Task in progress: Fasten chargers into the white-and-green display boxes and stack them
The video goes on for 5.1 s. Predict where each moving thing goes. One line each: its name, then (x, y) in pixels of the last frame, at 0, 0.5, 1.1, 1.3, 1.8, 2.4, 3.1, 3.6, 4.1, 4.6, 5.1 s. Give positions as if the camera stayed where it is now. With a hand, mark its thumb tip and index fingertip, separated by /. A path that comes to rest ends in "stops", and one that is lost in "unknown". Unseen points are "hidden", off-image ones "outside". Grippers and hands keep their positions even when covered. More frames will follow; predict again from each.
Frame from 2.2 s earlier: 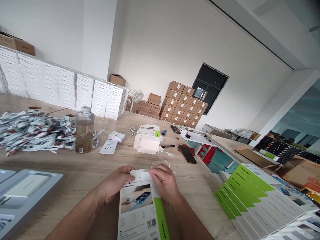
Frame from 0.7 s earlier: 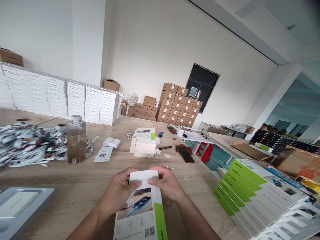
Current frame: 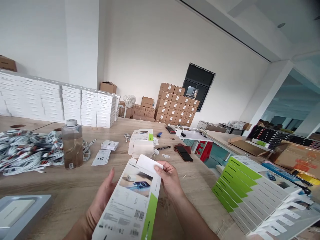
white-and-green display box: (131, 201) (135, 205) (139, 191) (139, 188) (137, 201) (135, 209) (137, 212) (137, 211) (129, 206) (136, 214) (132, 201)
left hand: (123, 169)/(146, 177) (130, 180)/(149, 185) (137, 175)/(138, 173) (136, 171)/(124, 156) (133, 170)/(129, 167) (138, 178)/(139, 178) (138, 180)/(138, 172) (136, 179)/(138, 173) (130, 174)/(130, 170) (137, 186)/(139, 178) (131, 169)/(128, 168)
right hand: (155, 168)/(154, 165) (146, 178)/(149, 179) (149, 174)/(146, 177) (152, 169)/(147, 169) (154, 170)/(152, 171) (151, 175)/(150, 175) (149, 181)/(150, 181) (150, 178)/(148, 182) (147, 185)/(139, 178) (147, 182)/(145, 188) (150, 176)/(144, 173)

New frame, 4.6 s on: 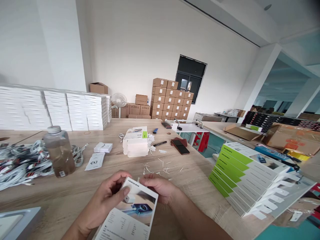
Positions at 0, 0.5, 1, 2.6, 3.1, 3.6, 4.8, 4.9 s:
white-and-green display box: (130, 215) (126, 202) (137, 211) (122, 179) hidden hidden (137, 163) (138, 164)
plastic tray with charger and cable: (14, 223) (14, 223) (14, 223) (14, 223) outside (87, 173) hidden hidden
left hand: (129, 187)/(131, 178) (122, 170)/(120, 170) (129, 189)/(131, 182) (118, 174)/(123, 173) unknown
right hand: (140, 181)/(139, 186) (143, 174)/(138, 172) (101, 174)/(98, 171) (111, 188)/(100, 179) outside (93, 179)/(100, 149) (154, 164)/(165, 150) (155, 163)/(165, 150)

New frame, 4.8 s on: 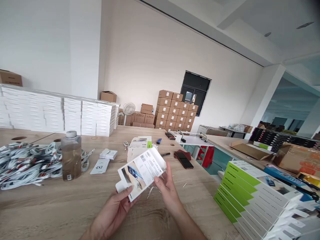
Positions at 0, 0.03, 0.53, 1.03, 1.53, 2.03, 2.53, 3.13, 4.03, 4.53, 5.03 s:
white-and-green display box: (142, 173) (144, 174) (142, 205) (136, 218) (136, 223) (137, 224) (138, 226) (132, 221) (130, 183) (255, 152) (259, 172)
left hand: (134, 186)/(133, 173) (134, 186)/(135, 174) (135, 184)/(133, 174) (137, 190)/(138, 192) (140, 195)/(142, 193) (138, 194)/(140, 185) (141, 197)/(143, 187) (133, 187)/(133, 186) (125, 176)/(122, 172) (137, 187)/(128, 168) unknown
right hand: (159, 175)/(170, 162) (160, 175)/(170, 162) (154, 182)/(152, 173) (151, 186)/(150, 183) (150, 191)/(148, 191) (149, 199)/(148, 198) (148, 194)/(148, 197) (151, 189)/(149, 192) (132, 222)/(143, 175) (266, 174)/(260, 151) (267, 185)/(266, 162)

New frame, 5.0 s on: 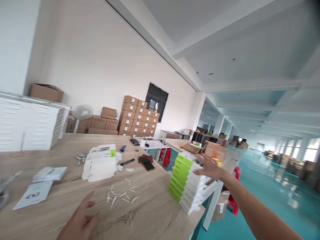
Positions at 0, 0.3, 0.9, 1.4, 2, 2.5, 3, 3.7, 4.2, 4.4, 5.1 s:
white-and-green display box: (101, 159) (101, 159) (101, 175) (84, 232) outside outside outside outside outside outside outside
right hand: (195, 169)/(195, 155) (143, 168)/(142, 155) (110, 183)/(102, 179) (120, 197)/(106, 191) (105, 225)/(100, 221) (110, 206)/(108, 215) (115, 208)/(113, 212) (127, 173)/(129, 172) (97, 206)/(88, 214) (100, 206)/(91, 214) (101, 211)/(100, 224)

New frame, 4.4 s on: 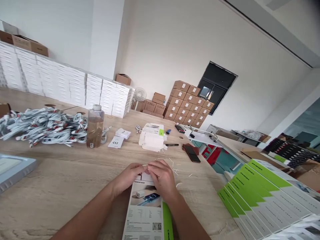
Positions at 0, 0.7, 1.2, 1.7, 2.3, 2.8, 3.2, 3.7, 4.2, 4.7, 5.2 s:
white-and-green display box: (147, 208) (148, 212) (145, 210) (147, 209) (142, 201) (144, 197) (145, 196) (145, 196) (143, 196) (140, 185) (141, 184)
left hand: (149, 167)/(150, 175) (149, 176)/(149, 185) (146, 174)/(146, 181) (148, 176)/(147, 181) (145, 166)/(144, 166) (150, 169)/(148, 165) (151, 169)/(149, 167) (150, 170)/(150, 163) (152, 167)/(151, 166) (137, 152)/(160, 163) unknown
right hand: (150, 169)/(143, 171) (150, 173)/(149, 182) (172, 167)/(168, 168) (154, 170)/(149, 169) (154, 169)/(148, 172) (154, 168)/(156, 157) (154, 172)/(156, 161) (157, 171)/(157, 160) (157, 170)/(158, 164) (165, 161)/(165, 158) (158, 166)/(157, 161)

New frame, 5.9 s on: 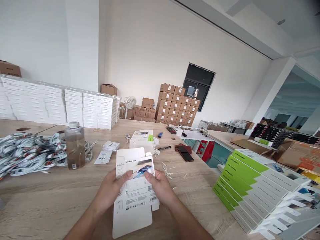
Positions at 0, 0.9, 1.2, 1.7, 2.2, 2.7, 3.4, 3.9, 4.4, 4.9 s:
white-and-green display box: (134, 189) (132, 203) (131, 207) (131, 210) (133, 211) (126, 204) (130, 211) (134, 214) (142, 213) (135, 214)
left hand: (132, 170)/(131, 163) (133, 171)/(134, 172) (135, 176)/(137, 177) (137, 180)/(142, 178) (136, 180)/(138, 169) (130, 172)/(130, 169) (134, 178)/(135, 175) (138, 182)/(139, 181) (136, 186)/(139, 184) (134, 192)/(139, 188)
right hand: (147, 172)/(142, 178) (157, 163)/(152, 167) (149, 173)/(149, 172) (150, 174)/(147, 175) (146, 179)/(148, 185) (148, 174)/(140, 177) (145, 179)/(142, 182) (144, 179)/(143, 187) (116, 169)/(114, 169) (100, 163)/(101, 167)

